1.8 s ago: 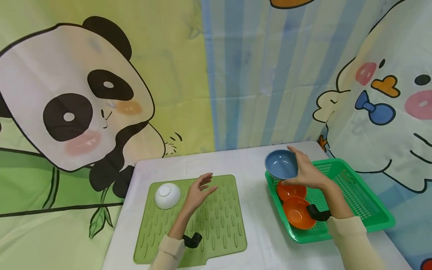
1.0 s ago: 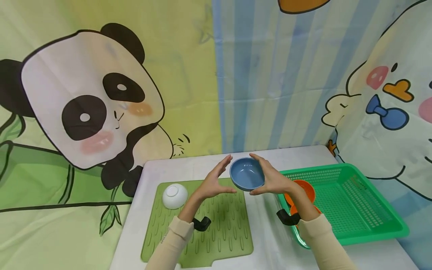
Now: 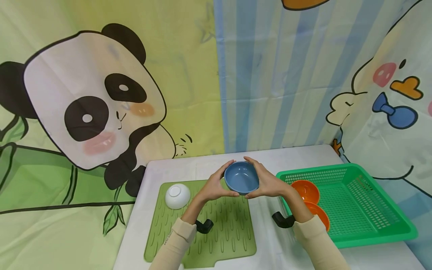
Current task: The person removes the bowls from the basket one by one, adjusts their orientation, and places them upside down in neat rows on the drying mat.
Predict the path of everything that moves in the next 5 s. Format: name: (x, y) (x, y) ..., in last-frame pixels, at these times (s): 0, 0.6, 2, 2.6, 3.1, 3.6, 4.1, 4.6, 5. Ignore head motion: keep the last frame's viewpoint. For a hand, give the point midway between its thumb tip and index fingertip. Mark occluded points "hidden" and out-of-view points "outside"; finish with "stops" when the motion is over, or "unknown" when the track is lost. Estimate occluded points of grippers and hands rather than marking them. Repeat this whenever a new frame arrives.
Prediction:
blue bowl: (242, 178) (239, 173) (232, 177) (233, 177) (234, 178) (233, 176) (235, 175) (229, 179) (221, 184)
left hand: (235, 177) (232, 173) (222, 180) (222, 179) (223, 178) (222, 180) (219, 182) (220, 184) (212, 187)
right hand: (243, 177) (243, 172) (242, 171) (242, 172) (244, 171) (244, 170) (246, 171) (240, 176) (231, 180)

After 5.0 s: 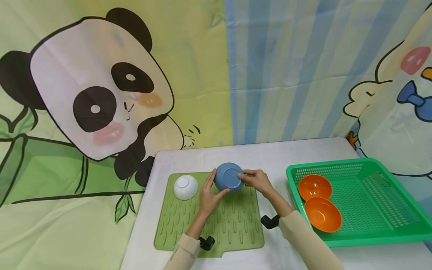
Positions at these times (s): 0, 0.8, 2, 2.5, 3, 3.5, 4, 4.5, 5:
blue bowl: (229, 178) (221, 186) stops
left hand: (220, 180) (211, 186) (212, 186) (210, 183) (210, 183) (219, 182) (220, 187) (219, 190) (223, 191)
right hand: (239, 174) (228, 183) (227, 184) (228, 185) (235, 175) (274, 159) (354, 166) (341, 173) (340, 189)

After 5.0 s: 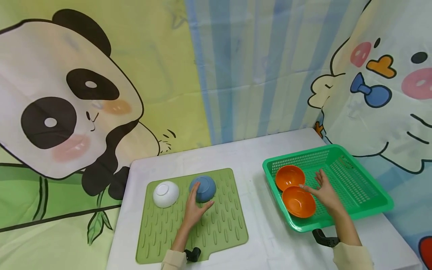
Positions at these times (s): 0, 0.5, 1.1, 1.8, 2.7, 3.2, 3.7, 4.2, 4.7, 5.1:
orange bowl: (299, 202) (299, 202) (295, 201) (295, 200) (288, 177) (264, 175) (255, 175) (249, 178) (245, 180) (244, 180)
left hand: (204, 193) (204, 193) (203, 194) (202, 194) (202, 192) (199, 187) (210, 183) (229, 180) (237, 181) (238, 181)
right hand: (312, 177) (302, 192) (298, 202) (299, 203) (291, 177) (265, 175) (255, 175) (250, 179) (248, 181) (247, 181)

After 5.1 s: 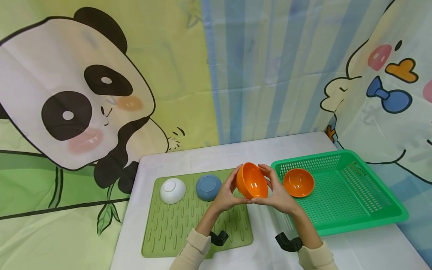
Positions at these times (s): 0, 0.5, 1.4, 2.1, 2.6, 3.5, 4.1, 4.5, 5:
orange bowl: (252, 181) (251, 181) (244, 180) (239, 182) (240, 184) (240, 186) (239, 186) (239, 186) (229, 191)
left hand: (246, 182) (245, 182) (242, 182) (238, 182) (239, 185) (240, 187) (240, 187) (239, 187) (227, 192)
right hand: (255, 182) (254, 182) (254, 180) (254, 175) (246, 179) (244, 184) (244, 184) (244, 183) (235, 185)

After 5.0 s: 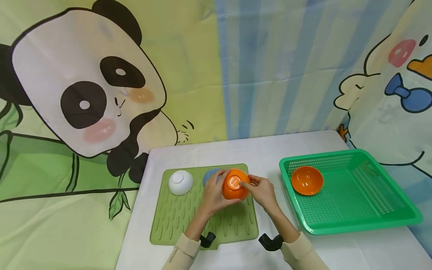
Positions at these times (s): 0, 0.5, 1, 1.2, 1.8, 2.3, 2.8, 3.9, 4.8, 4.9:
orange bowl: (236, 185) (214, 196) (197, 207) (192, 211) (177, 219) stops
left hand: (234, 186) (212, 197) (195, 207) (190, 212) (174, 219) (173, 219) (173, 219) (183, 207) stops
right hand: (242, 180) (220, 190) (203, 201) (197, 207) (181, 213) (181, 215) (181, 216) (297, 168) (302, 178) (301, 177)

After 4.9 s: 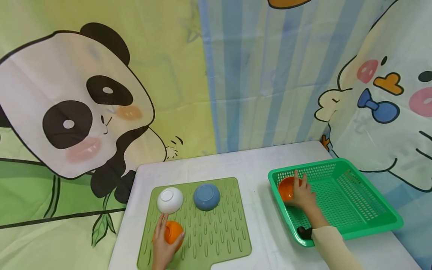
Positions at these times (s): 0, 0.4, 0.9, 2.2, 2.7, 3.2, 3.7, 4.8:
orange bowl: (291, 191) (290, 190) (290, 189) (268, 184) (251, 192) (241, 200) (233, 203) (222, 215)
left hand: (173, 225) (173, 224) (173, 225) (212, 209) (234, 201) (237, 201) (225, 203) (212, 215)
right hand: (289, 187) (289, 187) (289, 187) (265, 183) (251, 191) (244, 198) (238, 199) (224, 213)

